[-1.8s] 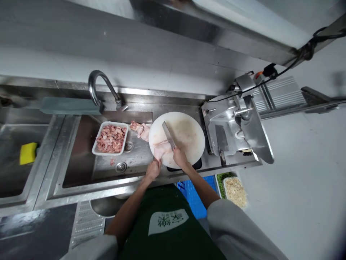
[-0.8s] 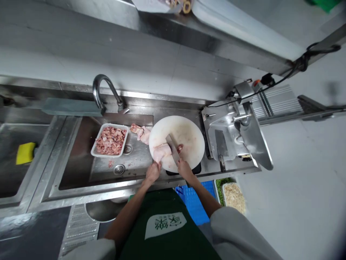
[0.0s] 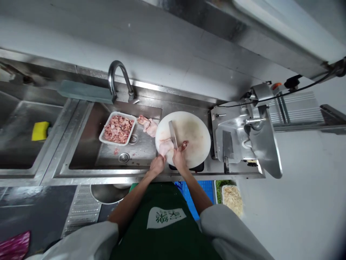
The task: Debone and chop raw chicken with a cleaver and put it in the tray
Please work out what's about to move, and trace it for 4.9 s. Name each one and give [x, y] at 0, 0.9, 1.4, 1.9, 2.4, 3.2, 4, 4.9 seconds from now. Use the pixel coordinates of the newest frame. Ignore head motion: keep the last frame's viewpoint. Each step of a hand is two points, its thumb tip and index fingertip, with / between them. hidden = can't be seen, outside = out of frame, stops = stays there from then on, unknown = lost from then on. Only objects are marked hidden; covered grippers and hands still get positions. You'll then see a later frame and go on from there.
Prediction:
steel cleaver: [174, 136] [172, 138] [175, 143] [190, 120] [175, 135] [173, 138] [174, 142] [180, 141]
right hand: [178, 147]/[180, 144] [178, 158]/[180, 160] [179, 166]/[180, 164] [183, 152]/[185, 150] [179, 160]/[180, 161] [179, 157]/[180, 159] [180, 160]/[180, 162] [183, 163]/[184, 164]

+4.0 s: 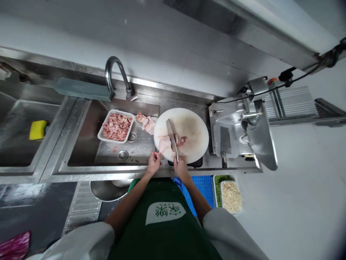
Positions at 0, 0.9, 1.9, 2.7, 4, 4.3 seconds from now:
steel cleaver: [172, 137] [178, 136] [168, 134] [172, 148] [175, 133] [188, 115]
raw chicken leg: [164, 144] [165, 143] [166, 146] [164, 147] [175, 146] [175, 145]
left hand: [161, 153]/[158, 155] [161, 153]/[158, 156] [164, 155]/[161, 157] [164, 154]/[164, 155] [169, 155]/[166, 154] [150, 159]/[150, 159]
right hand: [178, 154]/[179, 156] [181, 157]/[183, 159] [176, 152]/[177, 153] [176, 163]/[177, 164] [178, 155]/[180, 157] [186, 149]/[187, 148]

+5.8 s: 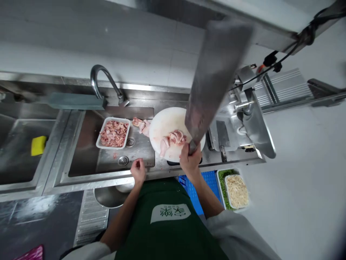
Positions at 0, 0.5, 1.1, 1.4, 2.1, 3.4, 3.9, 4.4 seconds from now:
steel cleaver: [214, 83] [164, 134] [161, 132] [173, 150] [178, 105] [166, 147] [173, 136] [160, 134]
raw chicken leg: [165, 145] [164, 146] [164, 145] [165, 145] [177, 136] stops
left hand: [141, 159]/[143, 160] [165, 150]/[166, 150] [165, 152]/[165, 150] [165, 151]/[165, 150] [137, 166]/[137, 167] [158, 151]/[154, 154] [159, 147]/[156, 144] [162, 148]/[163, 146]
right hand: [180, 145]/[183, 142] [170, 152]/[172, 153] [168, 152]/[170, 153] [183, 168]/[184, 170] [179, 150]/[180, 149] [175, 166]/[177, 167] [180, 157]/[182, 158] [169, 154]/[171, 155]

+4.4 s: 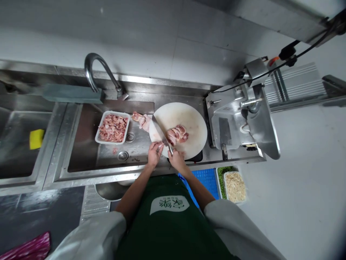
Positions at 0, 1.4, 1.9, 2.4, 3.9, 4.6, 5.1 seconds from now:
steel cleaver: [161, 132] [192, 133] [197, 144] [202, 148] [163, 134] [165, 134] [160, 129]
chicken leg end piece: [161, 148] [166, 142] hidden hidden hidden hidden hidden
small raw chicken chunk: hidden hidden hidden [172, 138] [163, 144] stops
left hand: [163, 147]/[164, 145] [173, 146]/[173, 142] unknown
right hand: [169, 153]/[171, 154] [193, 156]/[192, 160] [194, 165]/[194, 172] [198, 167]/[196, 174] [170, 150]/[170, 152] [172, 151]/[172, 154] [169, 152]/[168, 152]

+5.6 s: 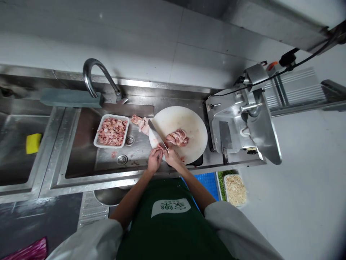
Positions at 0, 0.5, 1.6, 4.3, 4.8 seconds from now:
steel cleaver: [156, 134] [172, 136] [158, 138] [176, 144] [180, 149]
small raw chicken chunk: [161, 148] [166, 148] [162, 148] [162, 146] [139, 145]
left hand: [162, 153]/[164, 151] [170, 147]/[167, 146] [162, 153]/[163, 150] [164, 146]/[164, 147] [138, 138]/[141, 141]
right hand: [166, 150]/[165, 149] [181, 149]/[181, 149] [169, 152]/[170, 155] [180, 152]/[179, 151] [190, 165]/[190, 169]

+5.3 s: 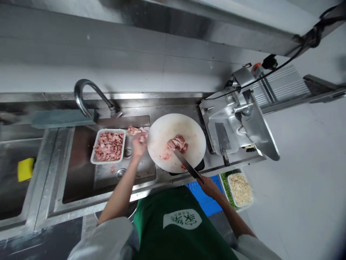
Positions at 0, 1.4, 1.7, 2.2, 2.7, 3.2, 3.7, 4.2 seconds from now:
steel cleaver: [187, 165] hidden [170, 152] [172, 144] [163, 136] [183, 146] [179, 155] [163, 144]
raw chicken slice: hidden [167, 152] [166, 151] [164, 145] [164, 144] [167, 143] [166, 153] [163, 155]
left hand: [143, 139]/[145, 136] [166, 152]/[168, 151] [166, 153]/[168, 152] [164, 147]/[166, 148] [152, 151]/[154, 151] [162, 145]/[166, 142] [165, 156]/[162, 154] [164, 158]/[165, 155]

